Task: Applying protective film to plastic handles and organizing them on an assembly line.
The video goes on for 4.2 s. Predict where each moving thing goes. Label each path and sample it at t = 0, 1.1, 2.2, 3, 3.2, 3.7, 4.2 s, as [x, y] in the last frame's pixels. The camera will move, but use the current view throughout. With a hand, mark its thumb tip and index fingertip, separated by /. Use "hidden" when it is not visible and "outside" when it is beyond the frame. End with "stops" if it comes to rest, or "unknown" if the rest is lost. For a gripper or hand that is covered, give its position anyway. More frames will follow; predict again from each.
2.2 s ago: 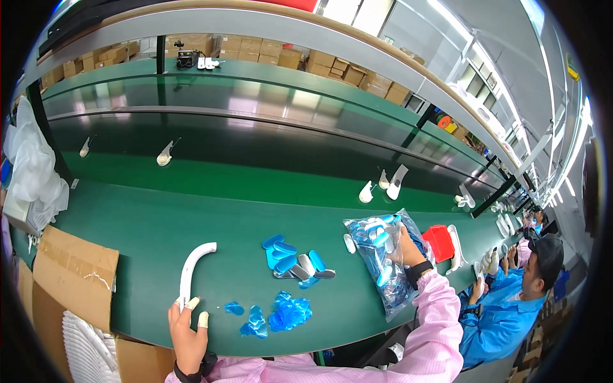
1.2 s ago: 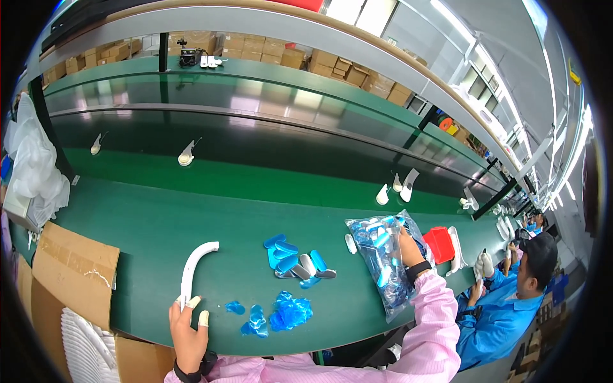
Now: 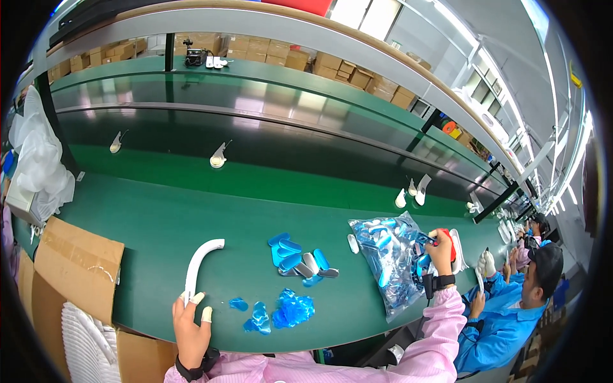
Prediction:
handful of blue oval plates: [425, 243] [301, 255] [301, 255] [301, 255] [301, 255] hidden hidden
handful of blue oval plates: hidden hidden [415, 258] [424, 248] [431, 237] [291, 244] [279, 243]
left hand: [206, 311]/[201, 297] [205, 309]/[199, 294] [201, 308]/[195, 293] [199, 307]/[193, 290] [199, 307]/[193, 290] [195, 307]/[187, 289] [182, 308]/[178, 294]
right hand: [428, 246]/[430, 238] [414, 270]/[418, 258] [414, 275]/[420, 252] [428, 258]/[433, 240] [433, 250]/[437, 229] [311, 255]/[298, 234] [305, 259]/[301, 244]

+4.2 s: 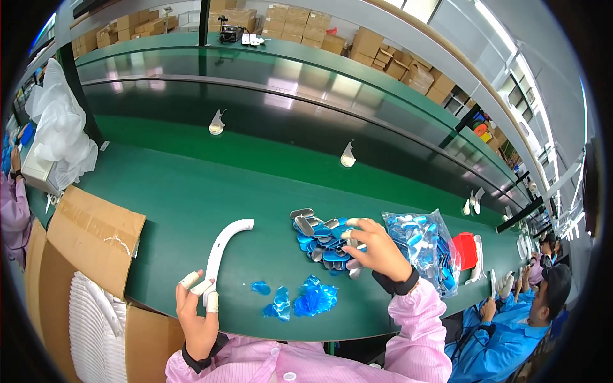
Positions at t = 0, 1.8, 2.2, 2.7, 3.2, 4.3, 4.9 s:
white curved plastic handle: [216, 253] [216, 253] [216, 253] [242, 258] [266, 267] [307, 179] [307, 179]
small oval metal plate: hidden [277, 298] [287, 305] [292, 289] [271, 285] hidden hidden
white curved plastic handle: hidden hidden hidden hidden hidden [82, 299] [121, 291]
left hand: [213, 297]/[210, 282] [281, 307]/[278, 296] [256, 297]/[252, 292] [235, 282]/[228, 249] [264, 298]/[255, 260] [85, 315]/[80, 304] [115, 293]/[101, 290]
right hand: [346, 252]/[343, 236] [315, 300]/[313, 283] [298, 309]/[292, 299] [295, 294]/[291, 268] [276, 293]/[279, 269] [364, 186]/[365, 169] [338, 246]/[334, 227]

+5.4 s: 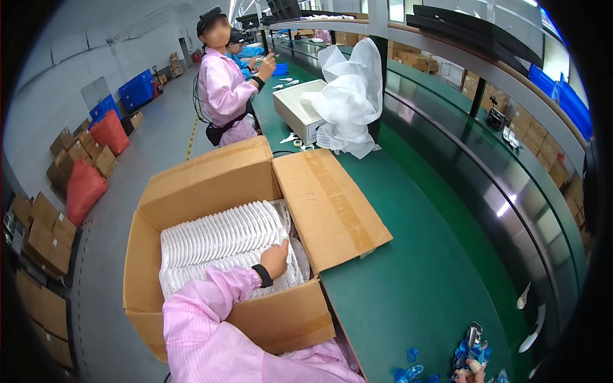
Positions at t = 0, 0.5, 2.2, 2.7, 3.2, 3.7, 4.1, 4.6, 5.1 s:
bunch of white curved handles: hidden hidden hidden hidden [273, 242] [414, 283] [402, 319] stops
left hand: [285, 261]/[282, 240] [306, 261]/[286, 238] unknown
right hand: [460, 375]/[470, 362] [457, 382]/[465, 372] [436, 380]/[445, 370] [427, 381]/[435, 374] outside/[439, 378] outside [374, 378]/[403, 350] [391, 368]/[413, 343] [405, 367]/[424, 345]

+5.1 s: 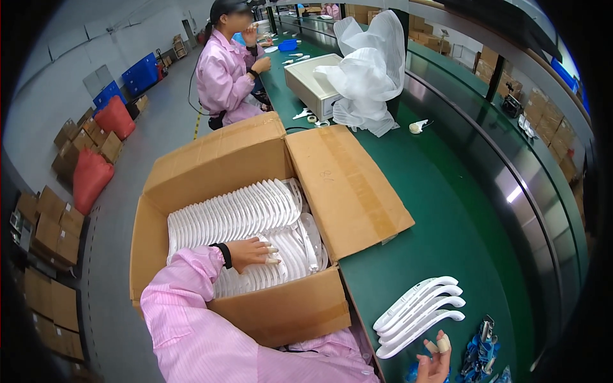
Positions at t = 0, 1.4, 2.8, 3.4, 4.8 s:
bunch of white curved handles: [273, 259] [268, 246] [267, 250] [264, 250] [394, 244]
left hand: [240, 273]/[280, 260] [248, 248]/[274, 229] [246, 253]/[258, 230] [240, 258]/[254, 232] [383, 239]/[383, 205]
right hand: [422, 358]/[441, 336] [410, 361]/[424, 345] [412, 360]/[420, 346] [412, 362]/[418, 349] [394, 359]/[414, 337]

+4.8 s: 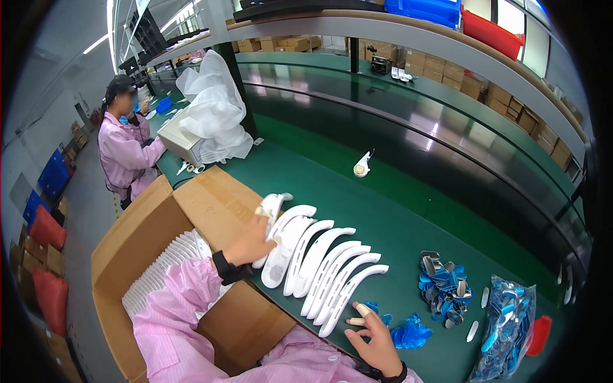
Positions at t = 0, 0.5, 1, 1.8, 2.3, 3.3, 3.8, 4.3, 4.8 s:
bunch of white curved handles: [290, 239] [309, 256] [310, 251] [322, 264] stops
bunch of white curved handles: hidden hidden hidden hidden [183, 319] [249, 223] [280, 234] stops
left hand: [277, 240]/[266, 212] [288, 256]/[291, 236] [297, 264]/[302, 245] [185, 271]/[185, 261] [174, 334]/[185, 311] [249, 256]/[232, 205] [250, 235]/[237, 204] [160, 349]/[170, 329] [166, 342]/[180, 320]
right hand: [346, 334]/[354, 307] [335, 335]/[351, 298] [336, 337]/[348, 303] [373, 329]/[376, 306] [427, 373]/[385, 323] outside/[437, 378] outside/[442, 381] [445, 344]/[417, 308] [445, 338]/[415, 313]

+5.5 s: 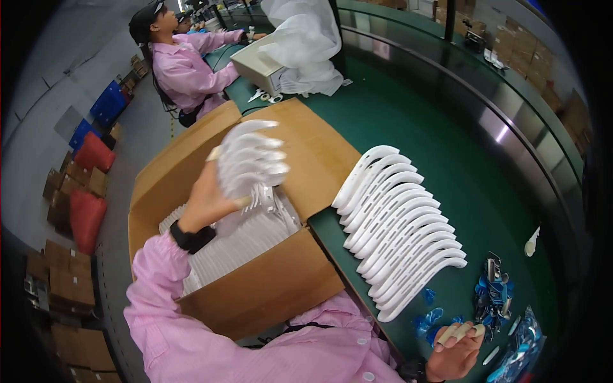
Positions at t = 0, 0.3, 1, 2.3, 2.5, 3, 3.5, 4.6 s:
oval plate with blue film: hidden hidden hidden hidden hidden hidden [475, 349] [454, 334]
bunch of white curved handles: [247, 165] [331, 141] [360, 159] stops
bunch of white curved handles: hidden hidden [185, 277] [185, 280] [170, 242] [334, 117] [321, 122] [367, 135]
left hand: [248, 198]/[226, 146] [334, 167]/[308, 131] [175, 265]/[181, 243] [180, 285]/[192, 276] [175, 256]/[166, 234] [300, 128]/[287, 88] [310, 116]/[305, 91] [442, 344]/[458, 325]

